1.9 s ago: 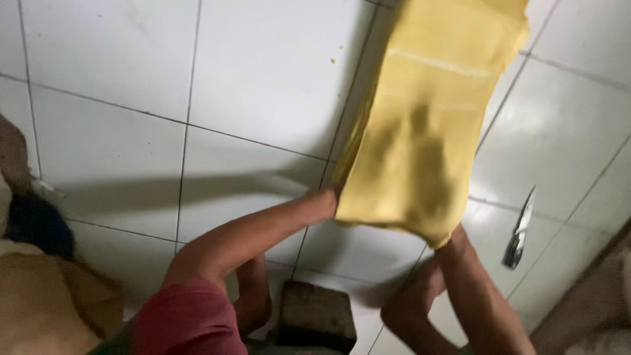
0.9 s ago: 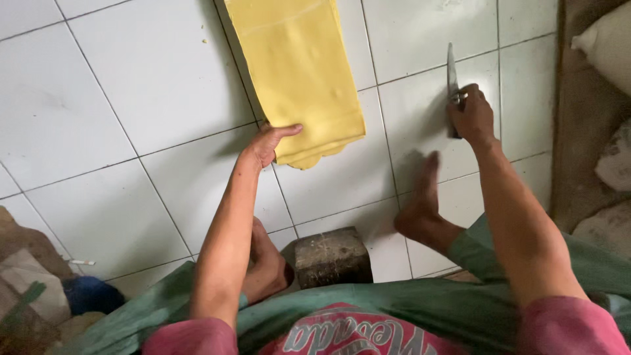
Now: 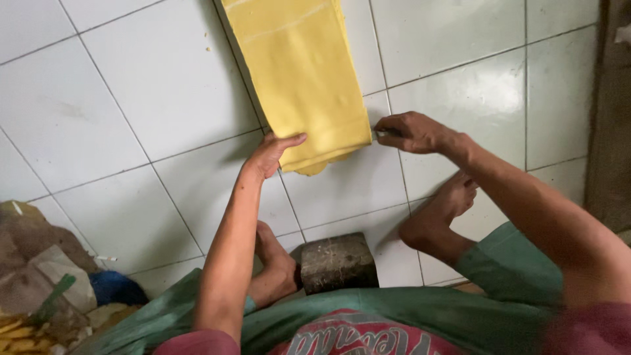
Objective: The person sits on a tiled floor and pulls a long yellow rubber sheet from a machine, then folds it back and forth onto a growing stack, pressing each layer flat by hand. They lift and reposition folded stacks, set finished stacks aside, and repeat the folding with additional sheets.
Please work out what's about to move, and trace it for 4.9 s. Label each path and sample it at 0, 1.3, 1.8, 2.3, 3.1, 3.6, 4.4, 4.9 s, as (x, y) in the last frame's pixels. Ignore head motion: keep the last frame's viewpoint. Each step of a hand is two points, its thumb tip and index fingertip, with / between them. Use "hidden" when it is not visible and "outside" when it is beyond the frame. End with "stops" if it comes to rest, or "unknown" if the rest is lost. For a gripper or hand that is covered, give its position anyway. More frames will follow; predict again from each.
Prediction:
black-handled knife: (381, 133) (362, 149) (360, 157) (339, 165) (301, 165) (312, 202) (401, 172) (343, 166)
folded yellow sheet stack: (301, 79) (301, 89) (301, 87) (299, 86) (297, 84) (289, 69) (265, 83) (267, 96)
left hand: (304, 137)/(306, 123) (312, 127)/(310, 114) (299, 133)/(294, 126) (295, 138)/(287, 135) (293, 139)/(285, 134) (300, 125)/(293, 122) outside (234, 139)/(234, 135)
right hand: (379, 141)/(377, 131) (372, 149)/(375, 152) (360, 157)/(366, 164) (342, 161)/(347, 167) (309, 168)/(317, 176) (326, 209)/(334, 207) (415, 178)/(413, 169) (362, 169)/(333, 166)

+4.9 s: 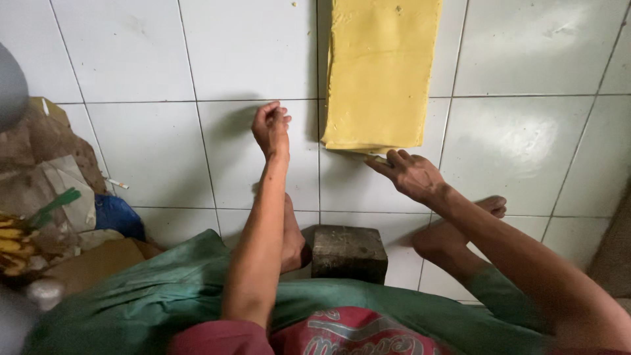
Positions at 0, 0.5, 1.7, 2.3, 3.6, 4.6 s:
black-handled knife: (380, 161) (425, 161) (541, 152) stops
folded yellow sheet stack: (381, 64) (381, 64) (381, 64) (384, 33) (370, 31) (218, 9)
left hand: (282, 104)/(281, 100) (307, 125)/(304, 119) (362, 97)/(356, 87) (351, 112)/(339, 123) (339, 94)/(362, 88) (336, 116)/(333, 112)
right hand: (394, 170)/(368, 159) (436, 165)/(409, 155) (456, 142)/(465, 126) (408, 115)/(418, 127) (415, 54)/(382, 58) (296, 32)/outside

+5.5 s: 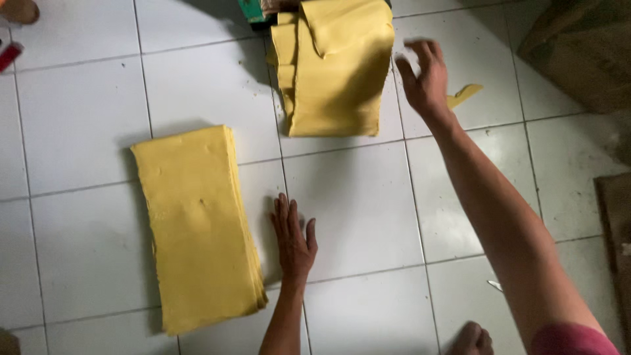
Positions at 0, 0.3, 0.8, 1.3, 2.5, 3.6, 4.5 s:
long yellow rubber sheet: (333, 71) (333, 71) (329, 77) (342, 170) (336, 169) (337, 158) (331, 146)
left hand: (312, 216)/(293, 197) (314, 216)/(296, 200) (307, 194)/(320, 181) (332, 225)/(359, 214) (300, 123)/(283, 105) (304, 116)/(306, 118) (312, 42)/(311, 28)
right hand: (396, 57)/(405, 38) (356, 22)/(352, 1) (387, 93)/(376, 92) (402, 231)/(381, 231) (376, 94)/(388, 78) (368, 104)/(362, 105) (384, 37)/(364, 29)

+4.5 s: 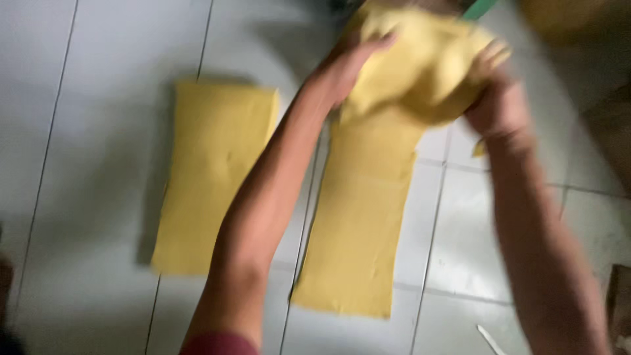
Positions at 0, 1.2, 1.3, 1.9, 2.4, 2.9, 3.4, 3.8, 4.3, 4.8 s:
long yellow rubber sheet: (380, 148) (398, 143) (395, 144) (387, 151) (388, 159) (396, 158) (397, 163) (384, 176) (400, 176) (389, 186)
left hand: (399, 39)/(397, 26) (382, 164)/(371, 172) (379, 164)/(368, 173) (365, 175)/(363, 164) unknown
right hand: (474, 58)/(453, 44) (421, 181)/(411, 166) (421, 180)/(410, 167) (417, 190)/(407, 179) (416, 191)/(405, 180) (434, 129)/(413, 124) (438, 159)/(418, 145) (412, 211)/(393, 195) (436, 154)/(409, 141) (423, 235)/(400, 217)

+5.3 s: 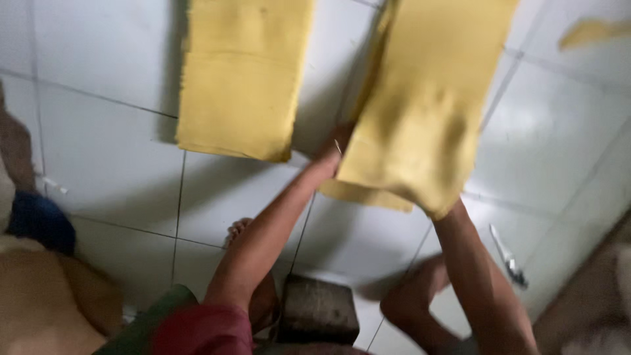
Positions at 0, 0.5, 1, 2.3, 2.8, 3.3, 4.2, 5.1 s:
long yellow rubber sheet: (424, 104) (417, 96) (402, 98) (461, 57) (404, 110) (390, 125) (405, 90) (404, 75)
right hand: (443, 140)/(419, 124) (490, 120)/(446, 106) (423, 139)/(413, 132) (515, 66)/(467, 50) (446, 148)/(412, 139) (401, 156)/(395, 145) (446, 97)/(440, 95) (469, 55)/(466, 65)

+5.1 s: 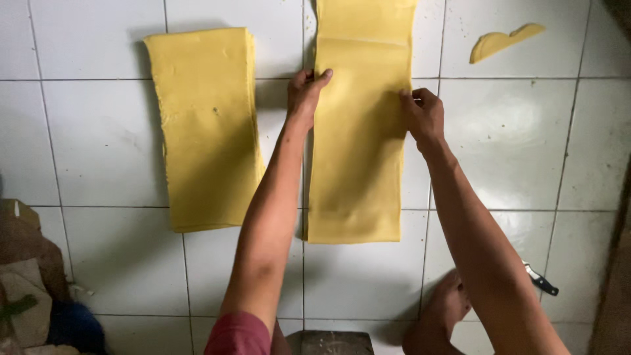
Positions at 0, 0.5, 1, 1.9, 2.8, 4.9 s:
long yellow rubber sheet: (360, 118) (356, 151) (356, 162) (360, 110) (361, 95) (383, 91)
left hand: (333, 69)/(327, 67) (323, 175)/(307, 158) (346, 246)/(355, 229) (344, 211)/(349, 184) outside (379, 57)/(355, 36)
right hand: (402, 89)/(405, 97) (387, 170)/(398, 170) (376, 243)/(372, 228) (395, 195)/(395, 172) outside (426, 59)/(421, 60)

